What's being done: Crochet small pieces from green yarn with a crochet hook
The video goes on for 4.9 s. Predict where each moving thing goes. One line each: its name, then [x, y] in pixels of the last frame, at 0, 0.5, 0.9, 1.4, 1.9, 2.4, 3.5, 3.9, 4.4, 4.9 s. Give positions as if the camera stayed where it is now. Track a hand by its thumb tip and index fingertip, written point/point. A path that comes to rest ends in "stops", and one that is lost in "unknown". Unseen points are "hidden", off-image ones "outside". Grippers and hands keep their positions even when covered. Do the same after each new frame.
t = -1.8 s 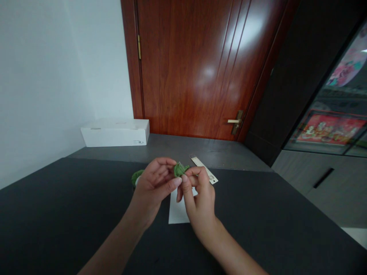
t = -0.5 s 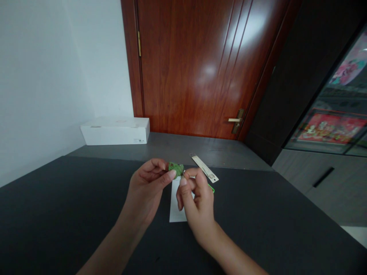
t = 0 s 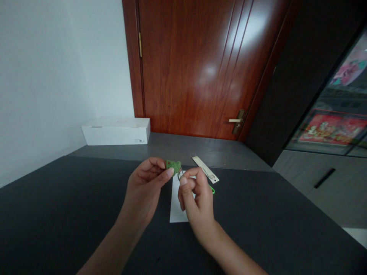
right hand: [183, 179]/[183, 183] [184, 178]/[181, 180] [183, 180]/[175, 177] [184, 181]/[175, 176] [181, 176]/[172, 179] [181, 177]/[172, 176] [179, 177]/[171, 178] [178, 177]/[170, 179] [179, 177]/[172, 180] [182, 179]/[173, 182]

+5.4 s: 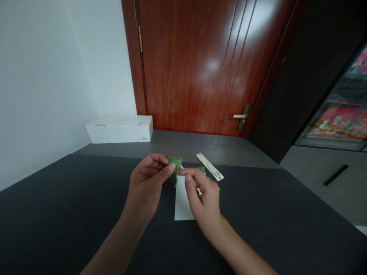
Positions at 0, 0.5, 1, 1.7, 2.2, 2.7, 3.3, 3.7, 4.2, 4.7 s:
small green crocheted piece: [175, 162] [176, 161] [180, 164] [180, 168] [181, 169] [181, 169] [181, 168] [182, 166] stops
thin metal yarn needle: [182, 168] [181, 170] [185, 168] [193, 163] [194, 163] [195, 164] [196, 164] [190, 171] [188, 173] [192, 165]
left hand: [176, 166]/[168, 164] [177, 167]/[168, 164] [182, 170]/[178, 165] [183, 172]/[181, 164] [184, 173]/[182, 165] [184, 173]/[181, 169] [184, 173]/[179, 168] [182, 172]/[177, 167] stops
right hand: [187, 176]/[177, 178] [186, 178]/[177, 180] [183, 174]/[181, 176] [188, 169]/[186, 176] [189, 168]/[188, 176] [189, 168]/[189, 176] [190, 170]/[189, 177] [185, 178]/[184, 183] [183, 179]/[183, 185] [186, 170]/[184, 176]

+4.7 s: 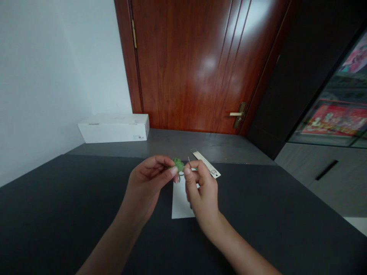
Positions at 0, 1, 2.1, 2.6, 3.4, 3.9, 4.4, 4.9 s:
thin metal yarn needle: [190, 163] [179, 170] stops
left hand: [179, 171]/[174, 168] [176, 166]/[172, 163] [179, 168]/[173, 165] [179, 171]/[172, 168] [179, 171]/[177, 163] [177, 171]/[170, 160] stops
right hand: [184, 169]/[182, 176] [182, 176]/[175, 183] [183, 175]/[176, 183] [183, 175]/[177, 184] [183, 173]/[178, 181] [180, 174]/[177, 185] stops

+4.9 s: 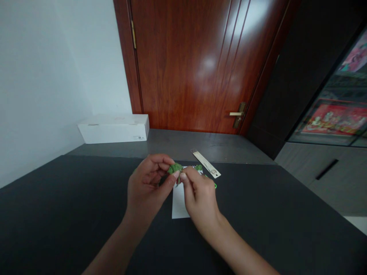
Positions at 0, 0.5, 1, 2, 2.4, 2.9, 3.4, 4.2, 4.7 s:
left hand: [179, 174]/[173, 164] [179, 171]/[177, 164] [178, 171]/[177, 168] [172, 169]/[175, 167] [170, 170]/[176, 168] [172, 171]/[177, 169] [178, 171]/[178, 168] [177, 174]/[172, 169] [183, 175]/[179, 170]
right hand: [183, 175]/[179, 187] [182, 175]/[181, 183] [186, 176]/[184, 184] [182, 172]/[186, 179] [182, 172]/[185, 179] [181, 170]/[186, 178] [184, 173]/[187, 179] [182, 173]/[185, 181] [187, 174]/[187, 183]

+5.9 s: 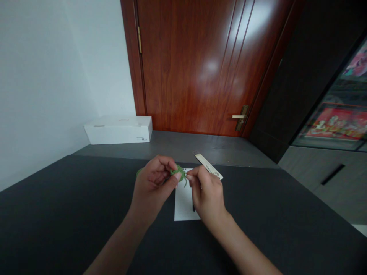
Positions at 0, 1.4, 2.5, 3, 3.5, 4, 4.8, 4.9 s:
small green crocheted piece: [178, 171] [177, 171] [174, 164] stops
left hand: [182, 175]/[176, 171] [179, 176]/[175, 173] [178, 169]/[169, 163] [182, 173]/[172, 165] [181, 167]/[180, 163] [181, 167]/[178, 167] [177, 162]/[175, 166] [176, 162]/[174, 165]
right hand: [189, 175]/[189, 182] [183, 174]/[186, 182] [184, 177]/[186, 186] [186, 176]/[186, 185] [184, 173]/[184, 183] [184, 175]/[185, 186] [189, 174]/[189, 174] [196, 172]/[194, 172]

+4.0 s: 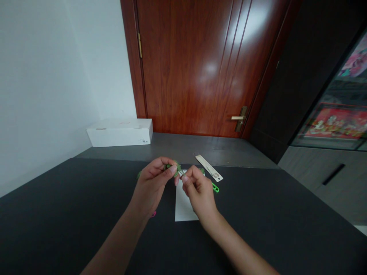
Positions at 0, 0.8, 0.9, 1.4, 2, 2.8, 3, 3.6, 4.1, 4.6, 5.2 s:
small green crocheted piece: [174, 168] [175, 169] [173, 167] [178, 169] [172, 166] [177, 170] [179, 171] [175, 170] [176, 176] stops
left hand: [179, 168]/[176, 168] [175, 164]/[173, 167] [174, 163]/[172, 166] [179, 167]/[174, 169] [173, 162]/[170, 164] [180, 167]/[176, 171] [182, 170]/[178, 171] [176, 165]/[172, 168] [176, 169]/[176, 171] stops
right hand: [182, 175]/[183, 186] [187, 174]/[187, 175] [193, 172]/[191, 173] [185, 176]/[184, 181] [185, 175]/[186, 172] [182, 175]/[185, 184] [181, 175]/[185, 184] [178, 176]/[180, 177] [190, 164]/[193, 173] [183, 171]/[185, 170] [183, 171]/[184, 174]

